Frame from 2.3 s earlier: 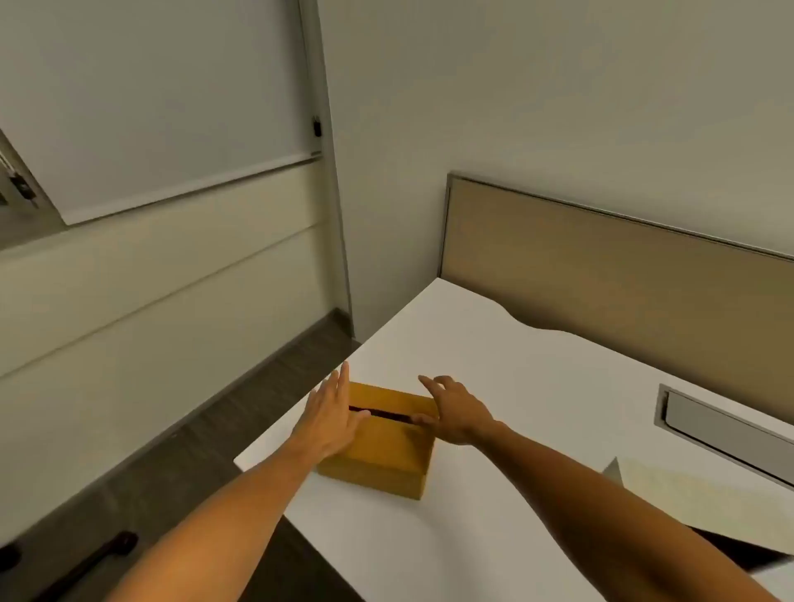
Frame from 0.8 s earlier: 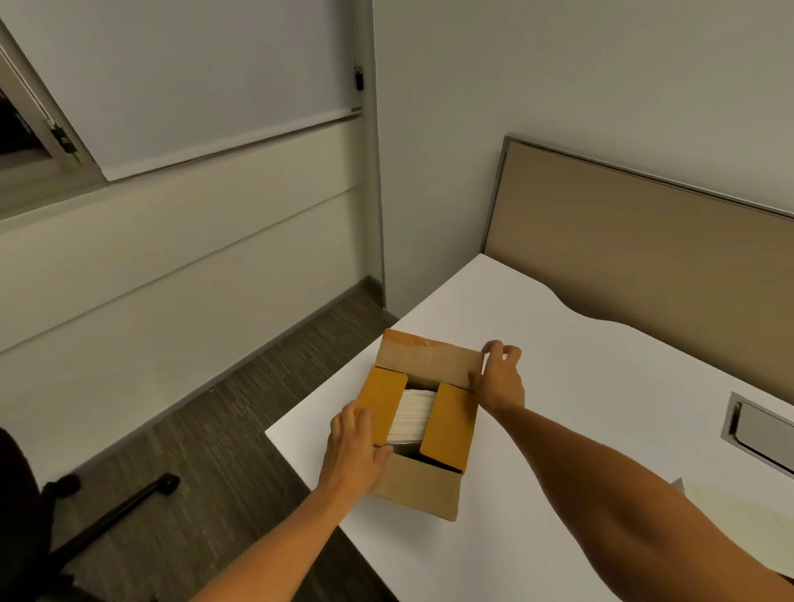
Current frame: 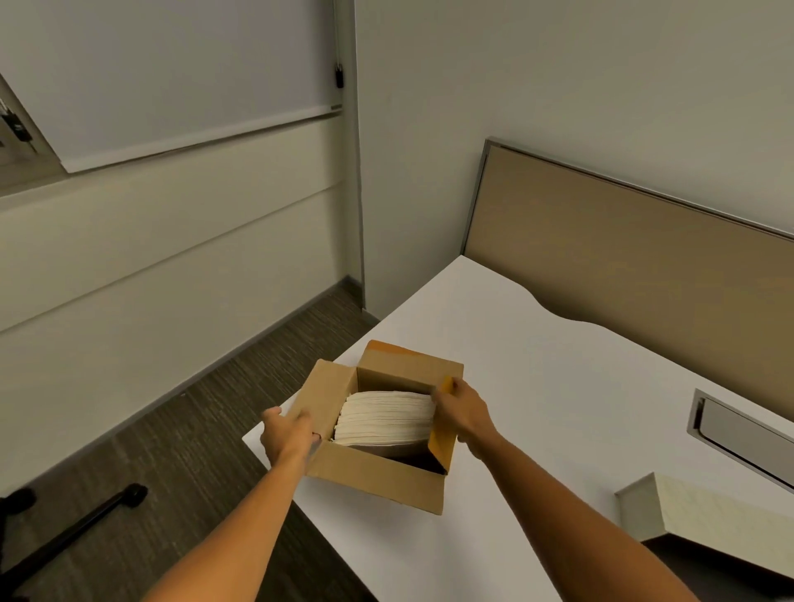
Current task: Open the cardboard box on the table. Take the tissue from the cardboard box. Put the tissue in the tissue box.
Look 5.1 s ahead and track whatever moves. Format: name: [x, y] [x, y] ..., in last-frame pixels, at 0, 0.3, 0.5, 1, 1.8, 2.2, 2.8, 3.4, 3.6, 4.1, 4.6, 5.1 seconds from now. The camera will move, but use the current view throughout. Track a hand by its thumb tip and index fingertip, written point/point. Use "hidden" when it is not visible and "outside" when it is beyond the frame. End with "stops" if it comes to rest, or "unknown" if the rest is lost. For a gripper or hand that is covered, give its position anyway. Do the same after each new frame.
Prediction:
brown cardboard box: [380, 428] [396, 425] [393, 425] stops
stack of white tissues: [385, 420] [385, 420] [385, 420] [395, 415] [394, 415] [399, 389] [517, 467] outside outside outside outside outside
left hand: [308, 414]/[284, 407] [314, 422]/[305, 433] [313, 424]/[315, 412] [386, 451]/[383, 387] [367, 439]/[387, 381] [367, 413]/[365, 346] [468, 465]/[452, 411] outside/[508, 576] outside/[502, 576] outside/[495, 568] outside/[500, 572] outside/[500, 578]
right hand: [435, 382]/[444, 384] [483, 416]/[494, 419] [472, 424]/[494, 422] [396, 432]/[406, 369] [414, 435]/[403, 365] [422, 411]/[437, 338] [566, 482]/[641, 405] outside/[640, 577] outside/[627, 582] outside outside outside

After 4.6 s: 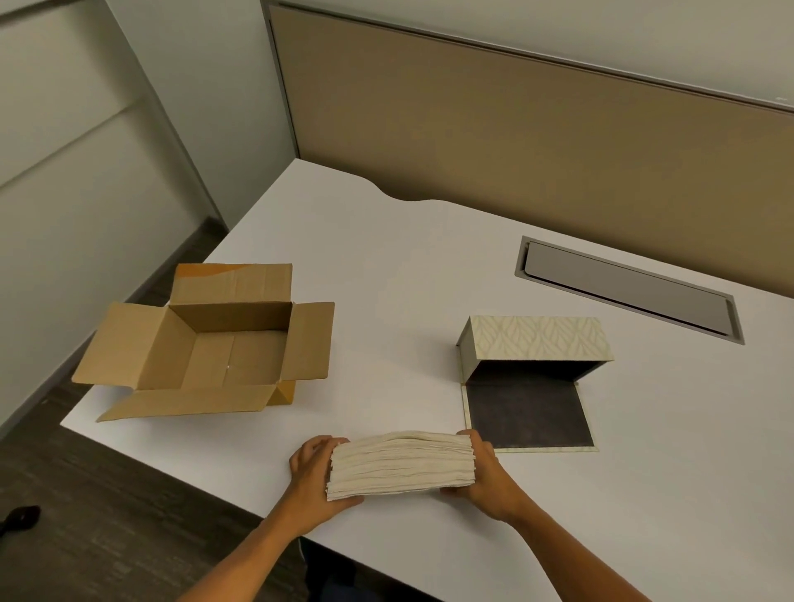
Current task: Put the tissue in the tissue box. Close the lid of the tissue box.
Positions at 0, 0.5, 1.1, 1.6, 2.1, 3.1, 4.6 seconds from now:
stack of white tissues: [401, 464] [399, 469] [402, 465] [468, 439] [537, 407] [538, 389] [541, 390]
patterned cream tissue box: [533, 369] [533, 369] [533, 369] [533, 369] [533, 369] [533, 369] [538, 351]
left hand: [368, 503]/[351, 442] [368, 504]/[350, 447] [372, 505]/[347, 448] [429, 430]/[425, 426] [487, 403]/[485, 407] [488, 379]/[481, 391] [491, 340]/[479, 312]
right hand: [435, 484]/[447, 445] [430, 481]/[435, 442] [443, 485]/[441, 439] [519, 425]/[511, 424] [582, 399]/[576, 402] [578, 382]/[578, 387] [594, 341]/[617, 313]

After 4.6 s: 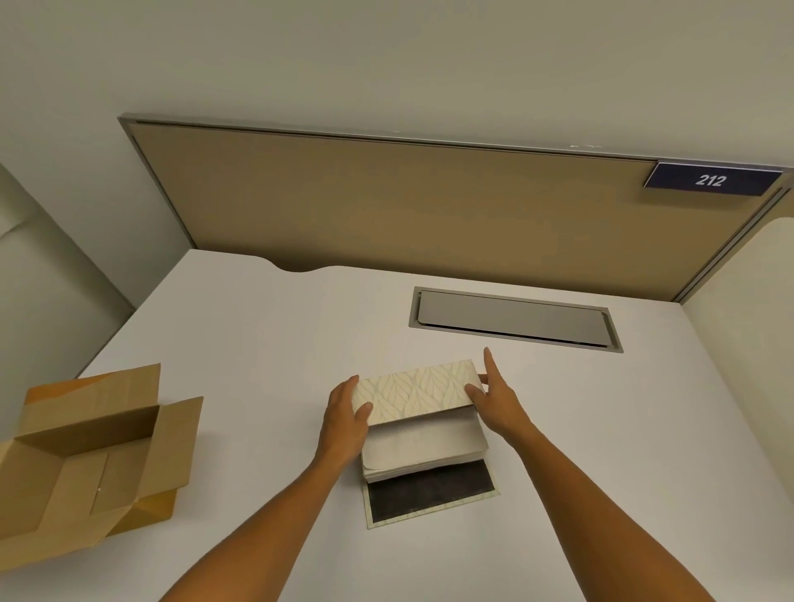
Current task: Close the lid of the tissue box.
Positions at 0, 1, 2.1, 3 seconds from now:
patterned cream tissue box: [418, 403] [424, 452] [429, 468] [430, 465]
left hand: [366, 403]/[354, 376] [398, 507]/[373, 444] [388, 523]/[390, 500] [402, 536]/[388, 476]
right hand: [465, 383]/[485, 350] [487, 451]/[491, 420] [482, 477]/[493, 462] [418, 480]/[426, 448]

